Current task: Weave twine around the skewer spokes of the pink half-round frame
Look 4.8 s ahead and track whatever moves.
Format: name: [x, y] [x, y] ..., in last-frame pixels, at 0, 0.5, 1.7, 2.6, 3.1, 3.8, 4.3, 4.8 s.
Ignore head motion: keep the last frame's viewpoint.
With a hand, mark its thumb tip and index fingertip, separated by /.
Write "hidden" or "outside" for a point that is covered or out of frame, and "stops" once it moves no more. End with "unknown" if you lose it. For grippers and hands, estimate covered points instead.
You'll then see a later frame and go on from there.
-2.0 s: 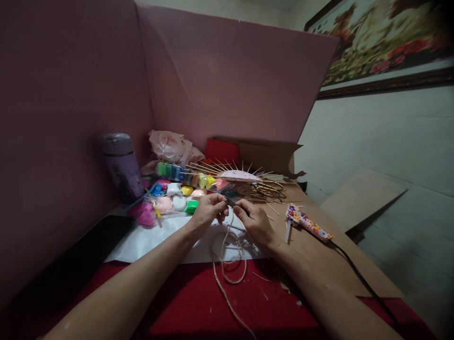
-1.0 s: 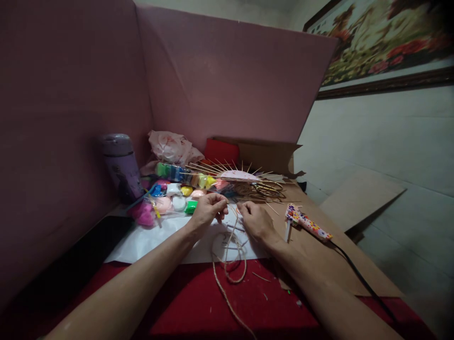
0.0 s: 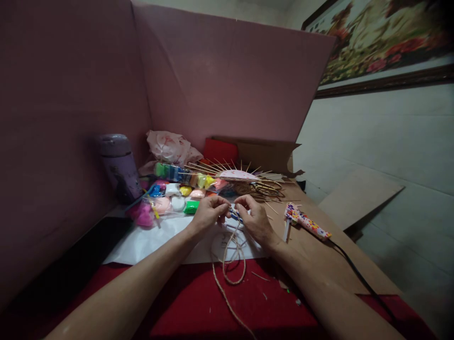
pink half-round frame with skewer spokes: [236, 175] [236, 175] [236, 175] [236, 175] [236, 175] [239, 170] [232, 161] [218, 166]
length of jute twine: [230, 247] [230, 248] [236, 248] [239, 246] stops
left hand: [233, 204]/[230, 206] [233, 205]/[231, 207] [227, 195]/[225, 209] unknown
right hand: [239, 203]/[235, 205] [236, 205]/[236, 211] [237, 200]/[239, 206] [235, 202]/[237, 206] [242, 197]/[245, 202] stops

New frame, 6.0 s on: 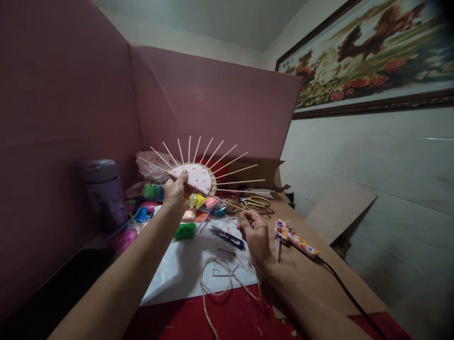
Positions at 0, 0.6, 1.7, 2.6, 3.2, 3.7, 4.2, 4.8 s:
pink half-round frame with skewer spokes: [194, 177] [189, 171] [188, 174] [196, 180] [206, 189] stops
left hand: [188, 172]/[185, 172] [187, 170]/[182, 164] [185, 174]/[181, 169] [193, 180]/[191, 178] [203, 187]/[204, 184] [210, 190]/[210, 186] stops
right hand: [239, 214]/[239, 219] [254, 207]/[253, 213] [262, 206]/[260, 213] [254, 208]/[253, 214] [243, 210]/[243, 214] [238, 213]/[240, 215] [239, 214]/[238, 213] [238, 214]/[235, 210]

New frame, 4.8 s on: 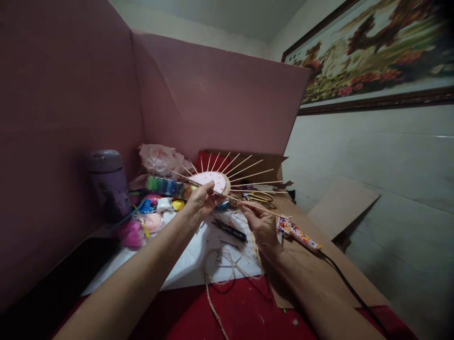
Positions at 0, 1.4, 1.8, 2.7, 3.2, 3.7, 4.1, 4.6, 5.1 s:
pink half-round frame with skewer spokes: [211, 181] [208, 180] [210, 182] [214, 181] [220, 177] [218, 177] [215, 172] stops
floral hot glue gun: [298, 235] hidden [287, 226] [297, 223] [310, 218] [296, 217] [287, 233] [285, 226] [285, 224]
left hand: [215, 183]/[215, 180] [213, 179]/[216, 176] [216, 183]/[218, 179] [221, 183]/[219, 181] [228, 181]/[226, 180] [229, 180]/[227, 177] [227, 177]/[221, 175] stops

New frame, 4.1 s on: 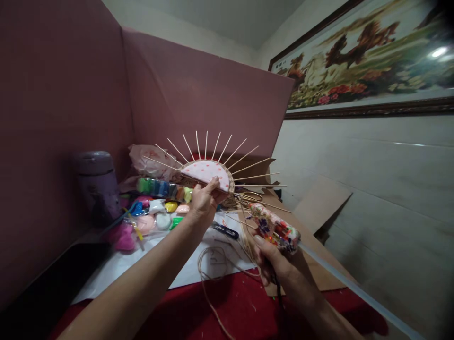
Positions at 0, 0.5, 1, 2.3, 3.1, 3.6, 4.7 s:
pink half-round frame with skewer spokes: [209, 174] [210, 173] [210, 173] [210, 173] [209, 174] [209, 173] [200, 169]
floral hot glue gun: [275, 229] [274, 222] [273, 221] [273, 219] [275, 213] [275, 210] hidden
left hand: [221, 179]/[215, 177] [223, 177]/[216, 177] [224, 177]/[215, 177] [223, 177]/[216, 177] [222, 178]/[215, 179] [222, 178]/[215, 178] [213, 172]/[208, 172]
right hand: [257, 238]/[261, 261] [256, 227]/[254, 251] [256, 225]/[254, 249] [255, 225]/[255, 247] [257, 218]/[258, 240] [257, 217]/[260, 239] unknown

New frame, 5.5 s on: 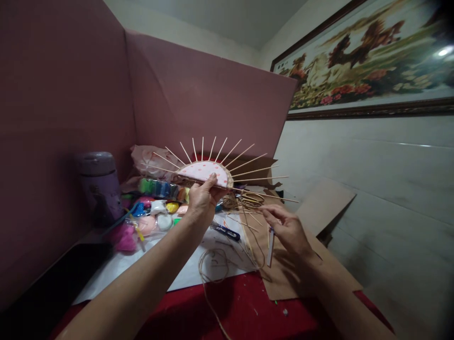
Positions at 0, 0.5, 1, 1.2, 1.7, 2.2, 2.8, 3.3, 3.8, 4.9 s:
pink half-round frame with skewer spokes: [206, 174] [208, 174] [208, 175] [208, 175] [208, 175] [209, 176] [209, 177] [209, 176] [210, 176] [217, 176]
right hand: [263, 211]/[258, 210] [247, 198]/[243, 201] [247, 199]/[246, 197] [247, 199]/[247, 196] [248, 197]/[249, 196] [248, 195]/[251, 196] [250, 193]/[252, 194] [249, 191]/[250, 191] [248, 189]/[249, 191] [255, 197]/[254, 198]

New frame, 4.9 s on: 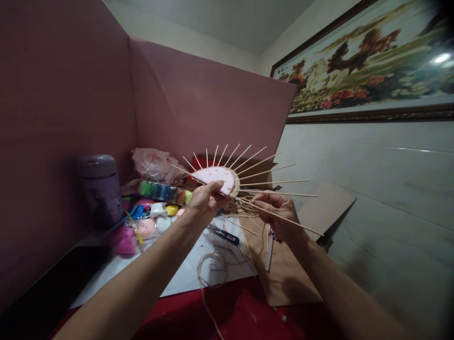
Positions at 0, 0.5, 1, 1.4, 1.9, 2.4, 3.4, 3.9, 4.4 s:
right hand: [254, 201]/[253, 202] [255, 206]/[253, 205] [254, 209]/[253, 209] [251, 210]/[250, 208] [252, 210]/[251, 208] [249, 209]/[251, 209] [250, 210]/[249, 203] [248, 208]/[249, 201] [242, 211]/[246, 210]

